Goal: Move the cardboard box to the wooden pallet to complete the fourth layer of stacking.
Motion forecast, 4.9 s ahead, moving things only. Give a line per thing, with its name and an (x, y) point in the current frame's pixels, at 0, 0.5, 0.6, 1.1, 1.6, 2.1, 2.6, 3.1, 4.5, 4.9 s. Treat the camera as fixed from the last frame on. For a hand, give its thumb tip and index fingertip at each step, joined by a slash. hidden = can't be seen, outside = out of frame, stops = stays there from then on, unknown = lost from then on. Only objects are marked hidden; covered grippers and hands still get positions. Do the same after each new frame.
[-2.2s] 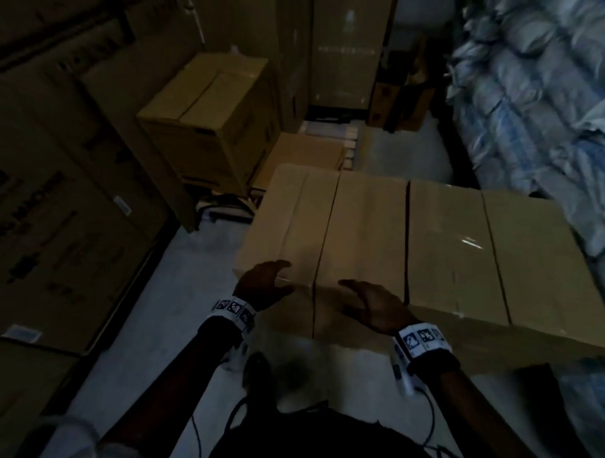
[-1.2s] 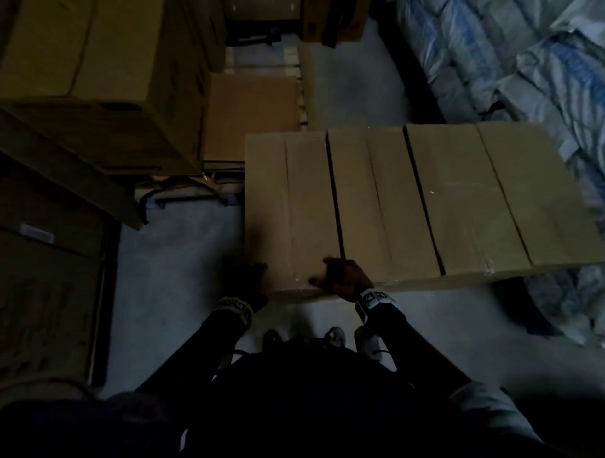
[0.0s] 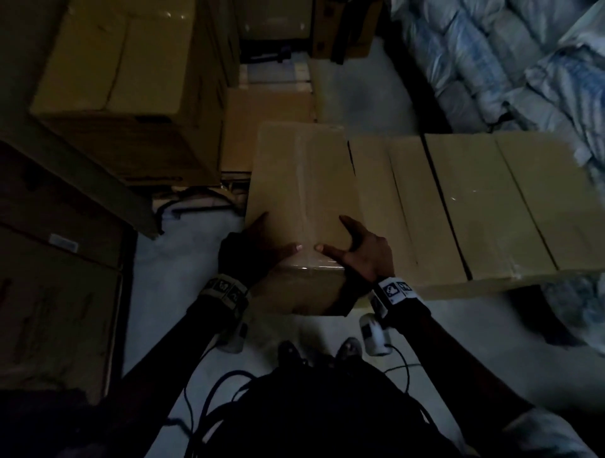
cardboard box with wrinkled clear tape: (302, 200) (357, 128) (394, 124) outside hidden hidden outside outside outside outside
left hand: (301, 243)/(266, 212) (338, 223)/(301, 174) (369, 235)/(326, 174) outside outside outside outside outside outside outside
right hand: (317, 244)/(340, 214) (365, 223)/(410, 176) (397, 229)/(448, 176) outside unknown

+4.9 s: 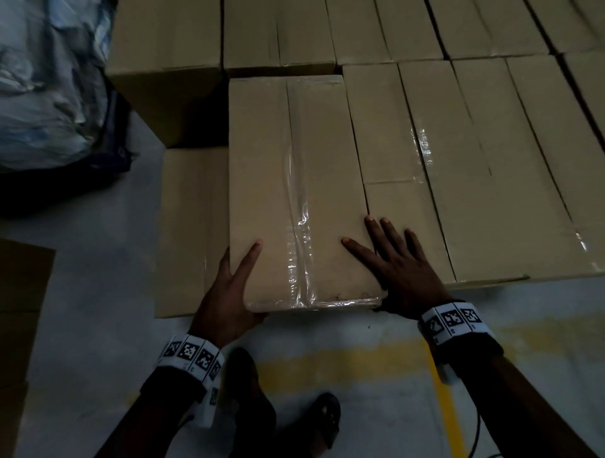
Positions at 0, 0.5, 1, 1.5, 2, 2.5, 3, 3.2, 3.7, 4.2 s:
left hand: (271, 316)/(258, 240) (272, 311)/(252, 241) (275, 302)/(251, 232) (273, 303)/(251, 234) (268, 307)/(250, 241) (269, 312)/(247, 252) (268, 306)/(254, 243) (266, 305)/(254, 243) (259, 309)/(254, 243) (215, 432)/(192, 351)
right hand: (378, 315)/(353, 234) (367, 309)/(348, 231) (367, 300)/(344, 222) (366, 301)/(345, 224) (370, 298)/(343, 226) (371, 292)/(337, 228) (364, 298)/(340, 227) (363, 297)/(340, 226) (370, 295)/(338, 228) (406, 421)/(415, 309)

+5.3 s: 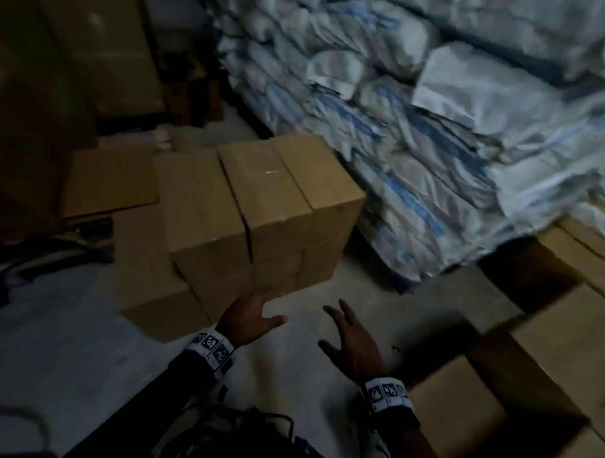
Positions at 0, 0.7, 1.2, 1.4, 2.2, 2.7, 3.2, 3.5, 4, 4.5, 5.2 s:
cardboard box with straight taped seam: (203, 208) (203, 208) (203, 203) (203, 203) (198, 209) (180, 185) (180, 114) (235, 114) (360, 186) (452, 346) (501, 420)
left hand: (291, 318)/(282, 294) (207, 234)/(190, 219) (196, 245)/(182, 230) (197, 244)/(184, 231) (188, 233)/(170, 218) (168, 192)/(147, 184) (163, 140)/(139, 121) (210, 149)/(190, 120) (310, 239)/(309, 183) (392, 423)/(390, 325) (454, 442)/(447, 394)
right hand: (318, 341)/(326, 305) (250, 231)/(244, 211) (232, 232)/(235, 219) (214, 226)/(229, 220) (199, 226)/(215, 210) (172, 179)/(199, 171) (173, 133)/(207, 112) (220, 141)/(259, 119) (327, 237)/(390, 224) (413, 437)/(498, 436) outside

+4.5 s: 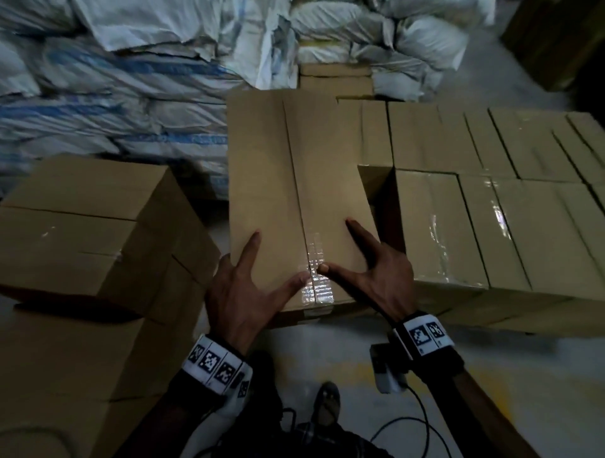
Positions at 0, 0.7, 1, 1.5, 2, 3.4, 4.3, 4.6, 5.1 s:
cardboard box with straight taped seam: (298, 198) (361, 208) (365, 219) (369, 224) (369, 224) (368, 223) (370, 217) stops
left hand: (307, 272)/(255, 227) (353, 244)/(332, 228) (356, 254)/(338, 243) (359, 257)/(342, 247) (352, 254)/(330, 241) (355, 246)/(334, 236) (359, 262)/(335, 246) (371, 277)/(351, 261) (286, 264)/(273, 258)
right hand: (322, 264)/(352, 214) (371, 252)/(394, 226) (375, 262)/(395, 240) (382, 269)/(391, 260) (390, 286)/(401, 259) (396, 282)/(401, 254) (401, 285)/(409, 251) (395, 289)/(400, 252) (313, 267)/(306, 232)

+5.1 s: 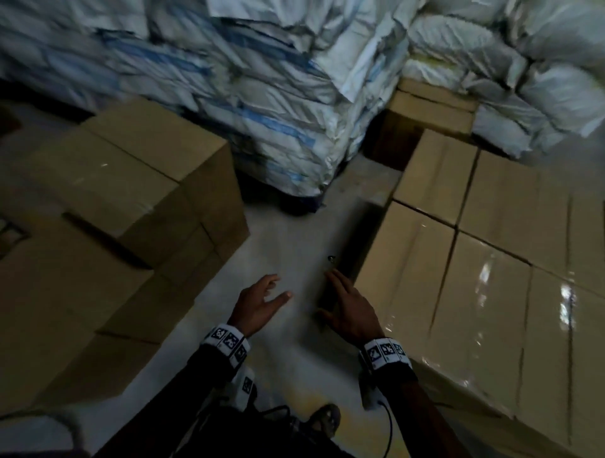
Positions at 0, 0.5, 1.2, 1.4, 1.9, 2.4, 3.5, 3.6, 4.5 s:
cardboard box with crossed clear tape: (104, 184) (104, 184) (97, 168) (97, 170) (90, 182) (69, 166) (219, 114) (274, 142) (463, 233)
left hand: (290, 295)/(282, 281) (140, 241)/(131, 236) (132, 214)/(110, 213) (133, 208)/(109, 218) (120, 235)/(112, 245) (74, 190)/(55, 193) (236, 234)/(189, 187) (283, 259)/(240, 208) (416, 295)/(405, 250)
right hand: (317, 311)/(326, 270) (169, 237)/(174, 205) (162, 193)/(165, 177) (150, 188)/(164, 175) (125, 204)/(130, 185) (78, 168)/(108, 153) (259, 210)/(298, 154) (308, 235)/(348, 179) (474, 293)/(494, 282)

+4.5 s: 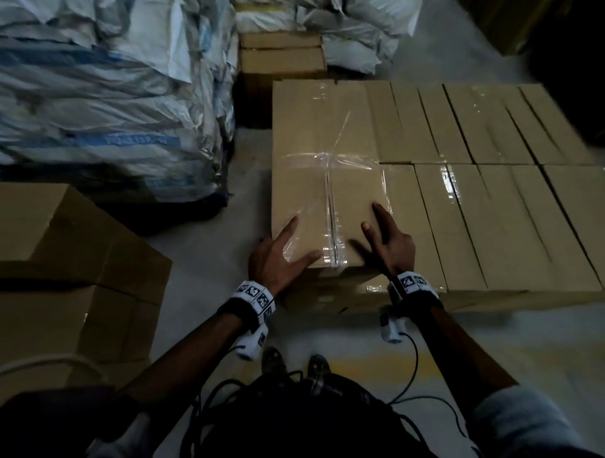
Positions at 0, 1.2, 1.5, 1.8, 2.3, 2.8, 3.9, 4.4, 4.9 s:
cardboard box with crossed clear tape: (327, 175) (334, 192) (336, 194) (337, 192) (339, 192) (341, 193) (242, 200) hidden hidden
plain brown cardboard box: (45, 231) (45, 231) (45, 231) (45, 231) (45, 231) (45, 231) (45, 231) (28, 232) (40, 256)
left hand: (320, 250)/(294, 213) (302, 242)/(306, 223) (303, 243)/(307, 224) (304, 242)/(307, 224) (304, 241)/(307, 223) (288, 259)/(289, 243) (19, 298)/(9, 289) outside (11, 221)/outside
right hand: (362, 222)/(377, 201) (372, 228)/(384, 208) (374, 232)/(383, 212) (372, 231)/(382, 211) (372, 229)/(383, 210) (373, 222)/(389, 201) (46, 270)/(50, 253) (10, 216)/(13, 199) (23, 200)/(12, 192)

